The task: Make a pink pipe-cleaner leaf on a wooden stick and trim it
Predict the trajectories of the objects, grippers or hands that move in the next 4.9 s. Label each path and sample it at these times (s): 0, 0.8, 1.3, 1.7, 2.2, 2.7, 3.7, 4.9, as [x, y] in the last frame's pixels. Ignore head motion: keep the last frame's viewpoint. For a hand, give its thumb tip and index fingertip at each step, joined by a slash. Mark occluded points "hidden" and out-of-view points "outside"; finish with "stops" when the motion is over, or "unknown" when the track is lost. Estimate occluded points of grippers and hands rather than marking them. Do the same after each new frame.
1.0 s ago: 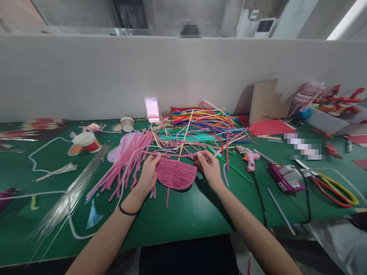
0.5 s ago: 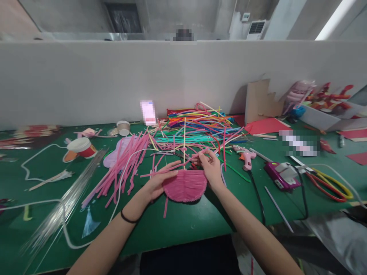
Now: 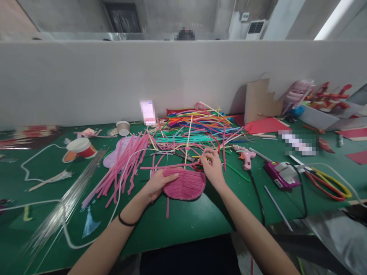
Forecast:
pink pipe-cleaner leaf on a wooden stick: [185, 184] [182, 184] [180, 185] [182, 184] [180, 179] [171, 169] [173, 172] [171, 168]
left hand: [180, 175]/[183, 169] [179, 175]/[181, 169] [177, 174]/[180, 167] [179, 175]/[181, 168] [174, 170]/[173, 160] [161, 162]/[161, 154] [166, 163]/[168, 159] [170, 166]/[167, 160]
right hand: [201, 156]/[200, 161] [190, 165]/[188, 161] [183, 155]/[178, 147] [180, 154]/[173, 152] [206, 143]/[202, 139] [194, 148]/[186, 148] [182, 158]/[179, 162] [178, 162]/[175, 158]

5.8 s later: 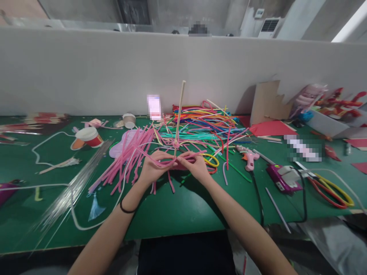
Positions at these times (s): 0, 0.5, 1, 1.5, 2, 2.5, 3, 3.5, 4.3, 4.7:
pink pipe-cleaner leaf on a wooden stick: [175, 163] [175, 162] [174, 161] [176, 166] [175, 167] [190, 150] [198, 124] [195, 131] [202, 149] [202, 150]
left hand: [176, 167]/[174, 160] [172, 160]/[173, 158] [170, 158]/[169, 155] [173, 159]/[172, 156] [172, 158]/[170, 157] [161, 150]/[163, 157] [193, 107]/[192, 110] [193, 111]/[190, 112] [183, 136]/[181, 133] [188, 136]/[186, 137]
right hand: [178, 159]/[178, 160] [178, 158]/[178, 159] [187, 151]/[187, 151] [190, 150]/[190, 151] [189, 151]/[186, 151] [202, 142]/[200, 147] [201, 108]/[198, 108] [196, 114]/[193, 112] [192, 129]/[188, 129] [190, 131]/[186, 131]

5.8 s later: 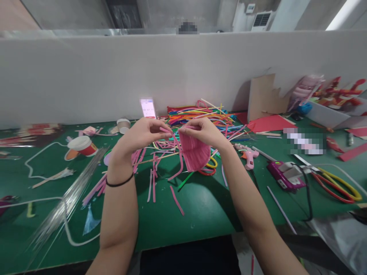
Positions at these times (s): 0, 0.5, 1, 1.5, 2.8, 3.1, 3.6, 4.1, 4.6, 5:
pink pipe-cleaner leaf on a wooden stick: [194, 150] [190, 153] [190, 154] [193, 154] [183, 131] [186, 126] [184, 129] [182, 126] [178, 127] [180, 120]
left hand: [174, 136]/[174, 135] [180, 133]/[177, 131] [179, 131]/[176, 133] [181, 131]/[176, 134] [167, 108]/[166, 108] [179, 117]/[179, 119] [180, 120]/[180, 121] [143, 103]/[142, 98] [145, 104]/[150, 113] [151, 103]/[160, 107]
right hand: [181, 131]/[181, 134] [178, 132]/[178, 134] [178, 130]/[177, 132] [179, 133]/[179, 134] [193, 115]/[191, 112] [196, 113]/[196, 110] [196, 114]/[196, 111] [200, 112]/[201, 111] [196, 113]/[196, 114] [200, 111]/[201, 112]

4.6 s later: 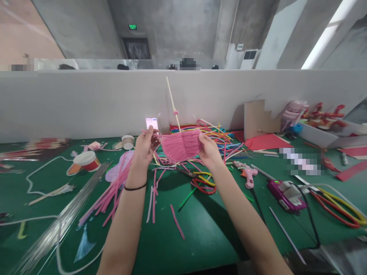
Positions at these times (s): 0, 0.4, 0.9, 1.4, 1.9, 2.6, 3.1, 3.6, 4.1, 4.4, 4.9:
pink pipe-cleaner leaf on a wooden stick: [181, 145] [183, 139] [180, 146] [179, 154] [181, 184] [184, 176] [185, 177] [184, 178] [184, 182] [184, 183] [176, 186]
left hand: [153, 125]/[157, 132] [159, 125]/[165, 128] [179, 141]/[178, 137] [178, 148]/[174, 145] [178, 171]/[176, 172] [179, 167]/[178, 167] [177, 168]/[175, 168] [180, 171]/[174, 169] [181, 172]/[173, 173] [179, 172]/[172, 174] [173, 172]/[165, 175]
right hand: [197, 133]/[197, 133] [201, 132]/[201, 132] [189, 138]/[188, 137] [182, 149]/[182, 149] [184, 169]/[183, 170] [188, 162]/[188, 163] [193, 156]/[188, 165] [191, 157]/[183, 167] [200, 157]/[193, 162] [196, 169]/[194, 170] [190, 171]/[190, 175]

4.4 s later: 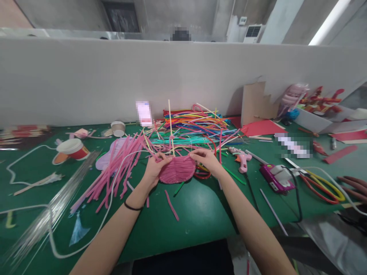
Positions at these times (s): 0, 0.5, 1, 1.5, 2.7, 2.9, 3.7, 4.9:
pink pipe-cleaner leaf on a wooden stick: [177, 170] [169, 172] [169, 174] [169, 174] [170, 176] [170, 176] [172, 176] [172, 178]
left hand: [172, 159]/[165, 161] [165, 159]/[158, 162] [166, 161]/[159, 164] [166, 162]/[159, 163] [167, 163]/[160, 164] [167, 163]/[160, 164] [169, 163]/[161, 165] [165, 159]/[162, 159]
right hand: [190, 155]/[188, 157] [183, 158]/[184, 162] [180, 164]/[187, 165] [183, 160]/[188, 165] [184, 159]/[189, 163] [184, 159]/[189, 164] [179, 164]/[178, 162] [190, 149]/[177, 162]

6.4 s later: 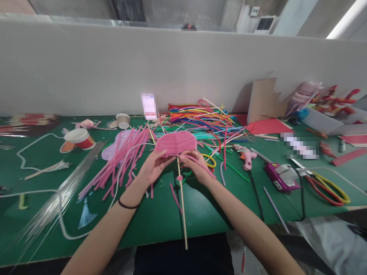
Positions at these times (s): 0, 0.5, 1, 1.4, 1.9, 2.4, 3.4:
pink pipe-cleaner leaf on a wooden stick: [176, 144] [178, 151] [178, 151] [171, 155] [166, 159] stops
left hand: [166, 151]/[165, 151] [174, 155]/[170, 147] [174, 156]/[170, 146] [166, 160]/[165, 150] [163, 161]/[159, 150] [162, 161]/[159, 151] [172, 176]/[175, 172]
right hand: [183, 157]/[183, 156] [177, 162]/[180, 171] [182, 163]/[180, 167] [184, 170]/[180, 167] [173, 171]/[172, 168] [171, 172]/[169, 172] [185, 179]/[183, 174]

